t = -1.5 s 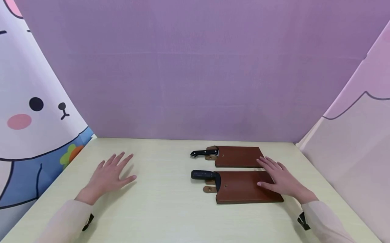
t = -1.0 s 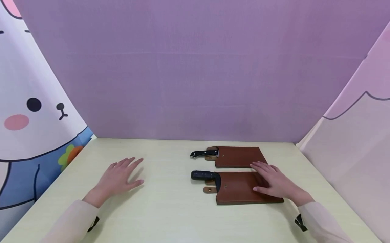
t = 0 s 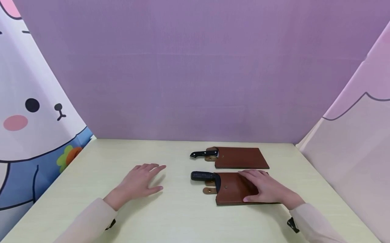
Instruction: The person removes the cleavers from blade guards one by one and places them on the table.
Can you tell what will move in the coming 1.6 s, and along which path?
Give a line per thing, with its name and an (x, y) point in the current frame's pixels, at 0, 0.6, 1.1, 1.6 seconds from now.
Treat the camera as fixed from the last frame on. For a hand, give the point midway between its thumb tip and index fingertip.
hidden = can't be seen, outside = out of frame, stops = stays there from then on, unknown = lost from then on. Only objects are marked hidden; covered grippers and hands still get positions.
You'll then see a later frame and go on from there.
left hand: (162, 177) (176, 178) (188, 178) (196, 179)
right hand: (240, 186) (234, 188) stops

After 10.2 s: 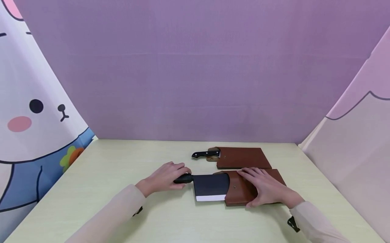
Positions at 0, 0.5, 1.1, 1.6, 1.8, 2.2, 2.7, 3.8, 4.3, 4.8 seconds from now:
black-bladed cleaver: (204, 184) (201, 184) (198, 185) (196, 186) (195, 186) (193, 186) (187, 184) (168, 184) (161, 184) (156, 184)
left hand: (186, 179) (183, 179) (179, 180) (177, 180) (176, 181) (173, 180) (168, 180) (146, 179) (139, 179) (134, 179)

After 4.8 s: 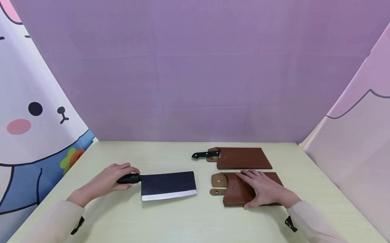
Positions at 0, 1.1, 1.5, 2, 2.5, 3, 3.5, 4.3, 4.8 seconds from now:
left hand: (134, 180) (135, 182) (135, 184) (135, 184) (138, 183) (145, 179) (162, 175) (187, 167) (195, 158)
right hand: (239, 189) (238, 190) (239, 190) (239, 190) (239, 189) (237, 182) (237, 174) (234, 162) (232, 157)

